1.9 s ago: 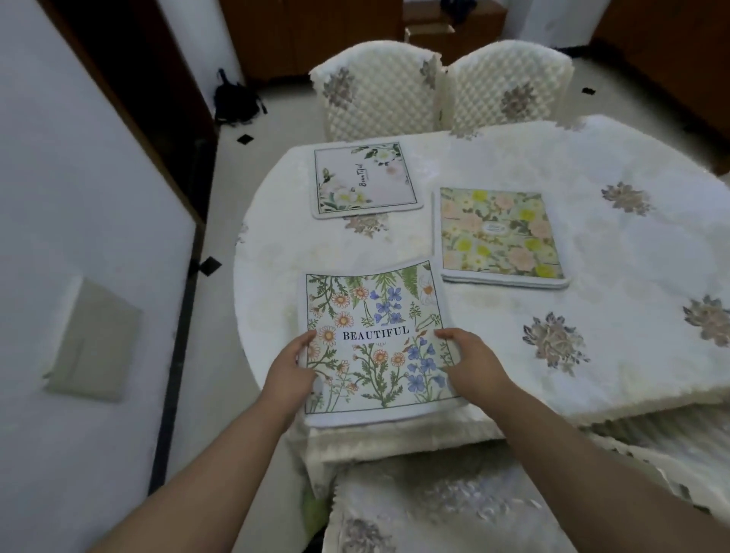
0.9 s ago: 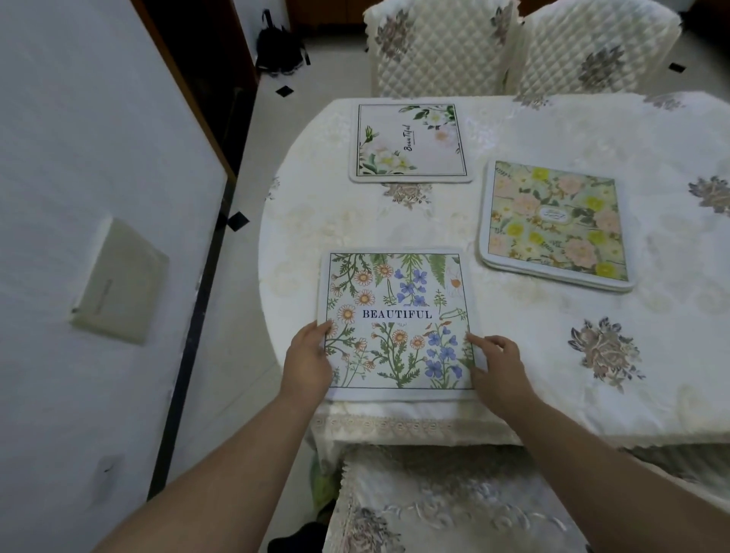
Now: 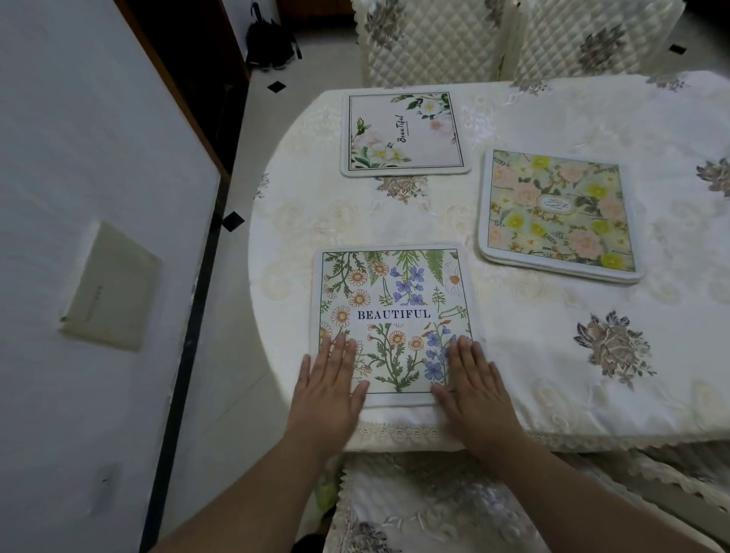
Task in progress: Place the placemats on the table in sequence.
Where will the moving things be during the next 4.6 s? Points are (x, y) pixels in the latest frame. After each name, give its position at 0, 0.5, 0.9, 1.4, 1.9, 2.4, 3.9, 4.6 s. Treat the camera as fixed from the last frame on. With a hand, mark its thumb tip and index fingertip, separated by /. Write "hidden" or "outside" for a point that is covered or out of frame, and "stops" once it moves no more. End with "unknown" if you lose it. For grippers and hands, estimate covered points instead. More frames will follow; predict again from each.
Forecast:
green and yellow floral placemat: (557, 208) (557, 208) (557, 208) (557, 208) (557, 208) (566, 204) (600, 186) outside
left hand: (362, 380)/(348, 339) (379, 303)/(365, 267) (375, 281)/(357, 247) (365, 281)/(328, 250) (412, 283)/(392, 259) (516, 244)/(490, 242) (562, 206)/(562, 185) (675, 334)/(688, 257)
right hand: (438, 383)/(456, 342) (421, 309)/(430, 283) (406, 284)/(416, 250) (404, 283)/(447, 249) (522, 257)/(522, 246) (618, 254)/(621, 246) (654, 243)/(644, 229) outside

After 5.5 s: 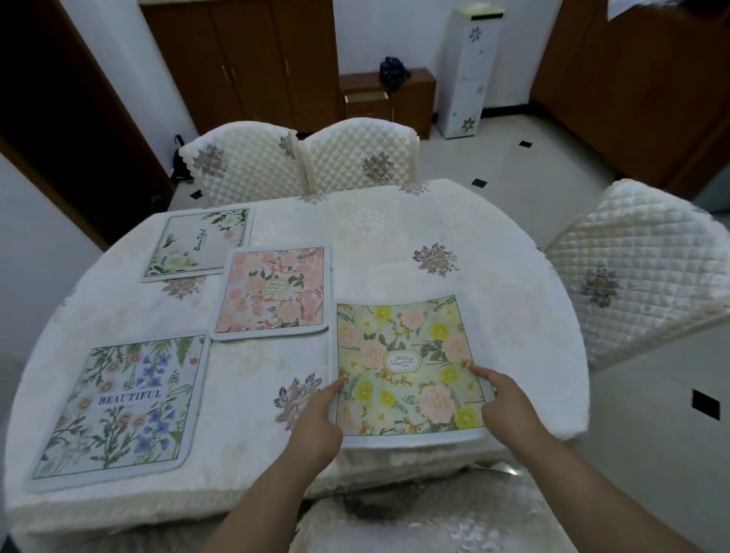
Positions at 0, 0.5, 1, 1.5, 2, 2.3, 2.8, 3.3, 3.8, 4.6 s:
left hand: (326, 428)/(345, 378) (336, 430)/(345, 388) (341, 447)/(347, 404) (343, 449)/(349, 406) (346, 450)/(347, 406) (416, 435)/(410, 401) (379, 440)/(373, 406) (376, 400)/(365, 371) (399, 355)/(379, 321) (330, 342)/(327, 321)
right hand: (495, 409)/(471, 367) (488, 416)/(472, 376) (494, 416)/(480, 382) (492, 417)/(481, 384) (493, 415)/(479, 385) (427, 434)/(421, 399) (462, 433)/(455, 400) (451, 388)/(445, 370) (402, 348)/(405, 320) (404, 340)/(404, 324)

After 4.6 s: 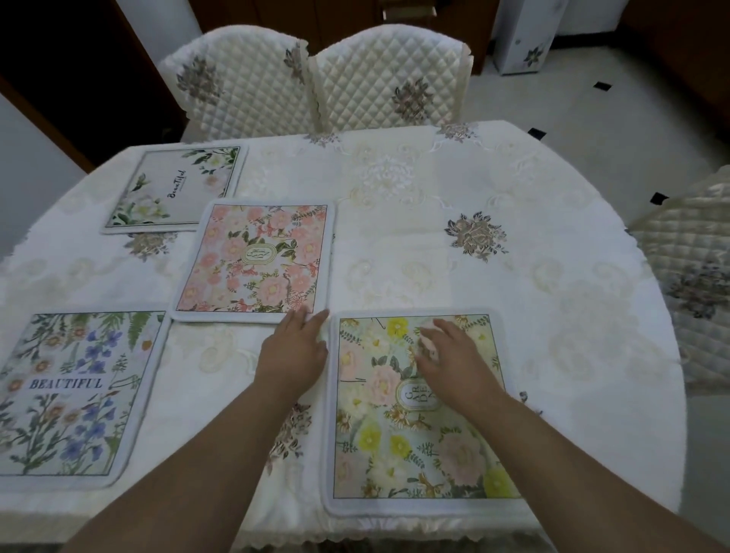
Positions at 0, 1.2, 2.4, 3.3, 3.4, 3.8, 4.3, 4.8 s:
pink floral placemat: (259, 255) (349, 336) (669, 346) outside outside outside outside outside
left hand: (319, 339)/(319, 309) (337, 380)/(330, 351) (597, 442)/(627, 368) outside outside outside outside outside
right hand: (418, 352)/(422, 326) (413, 384)/(398, 332) outside outside outside outside outside outside

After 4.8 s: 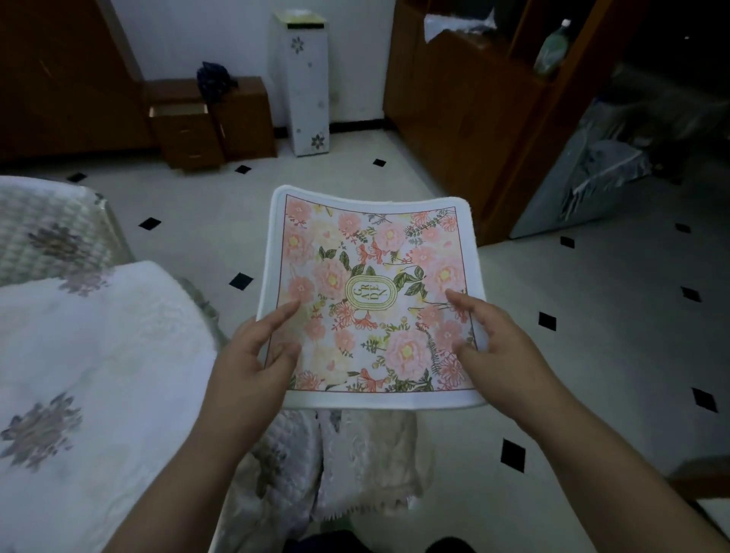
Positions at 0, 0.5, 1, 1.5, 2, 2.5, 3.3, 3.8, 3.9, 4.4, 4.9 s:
pink floral placemat: (372, 293) (259, 307) (200, 381) (134, 401) (104, 431) (117, 434) stops
left hand: (296, 340)/(298, 301) (207, 372)/(193, 339) (236, 486)/(182, 454) (179, 479)/(113, 468) (161, 474)/(111, 482) (174, 461)/(128, 479) (179, 452)/(134, 476) (164, 421)/(121, 430) (168, 406)/(130, 416) (175, 420)/(127, 459) (166, 424)/(122, 463)
right hand: (460, 337)/(449, 290) (340, 296)/(312, 268) (271, 309)/(237, 301) (206, 316)/(161, 325) (163, 342)/(121, 354) (172, 347)/(133, 355) (166, 348)/(130, 344) (172, 391)/(139, 396) (176, 398)/(141, 400) (182, 384)/(145, 370) (176, 375)/(147, 367)

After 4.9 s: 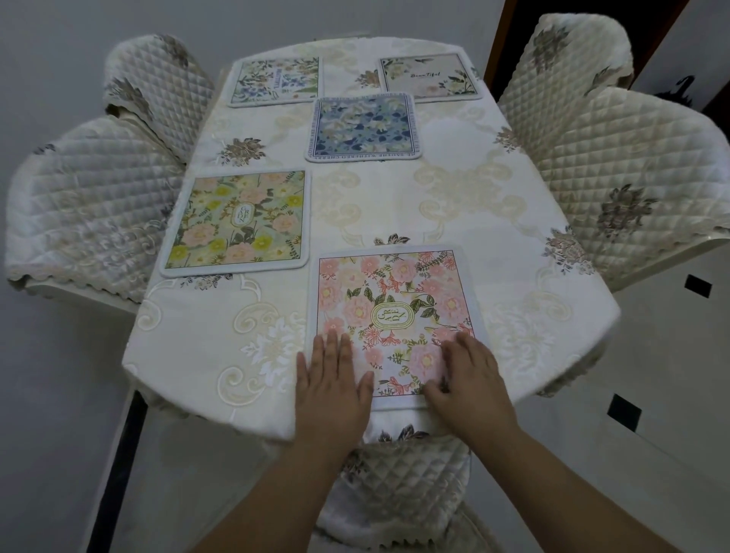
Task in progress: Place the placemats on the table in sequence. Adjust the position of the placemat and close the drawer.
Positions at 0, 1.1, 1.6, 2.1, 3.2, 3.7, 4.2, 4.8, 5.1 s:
left hand: (368, 370)/(342, 331) (338, 301)/(313, 299) (501, 452)/(477, 363) unknown
right hand: (430, 376)/(447, 339) (444, 299)/(451, 295) (582, 481)/(606, 427) unknown

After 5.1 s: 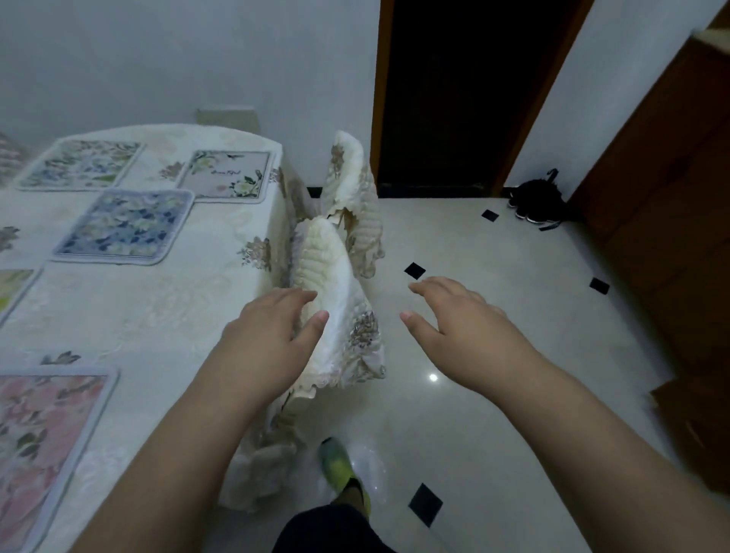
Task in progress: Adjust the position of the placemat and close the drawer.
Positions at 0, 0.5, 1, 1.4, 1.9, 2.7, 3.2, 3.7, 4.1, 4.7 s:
blue floral placemat: (128, 225) (128, 225) (128, 225) (128, 225) (128, 225) (154, 273) (163, 282) (180, 300) stops
left hand: (325, 308)/(316, 292) (265, 212)/(257, 209) (189, 202)/(174, 203) (194, 234)/(174, 238) (185, 260)/(164, 262) (165, 289)/(169, 294) (162, 305)/(128, 312) (200, 321)/(185, 319) (205, 325)/(188, 327) (205, 325)/(186, 326)
right hand: (407, 307)/(411, 281) (319, 196)/(324, 186) (235, 180)/(234, 177) (203, 211)/(195, 209) (189, 232)/(184, 233) (205, 231)/(195, 227) (215, 243)/(206, 245) (235, 252)/(215, 252) stops

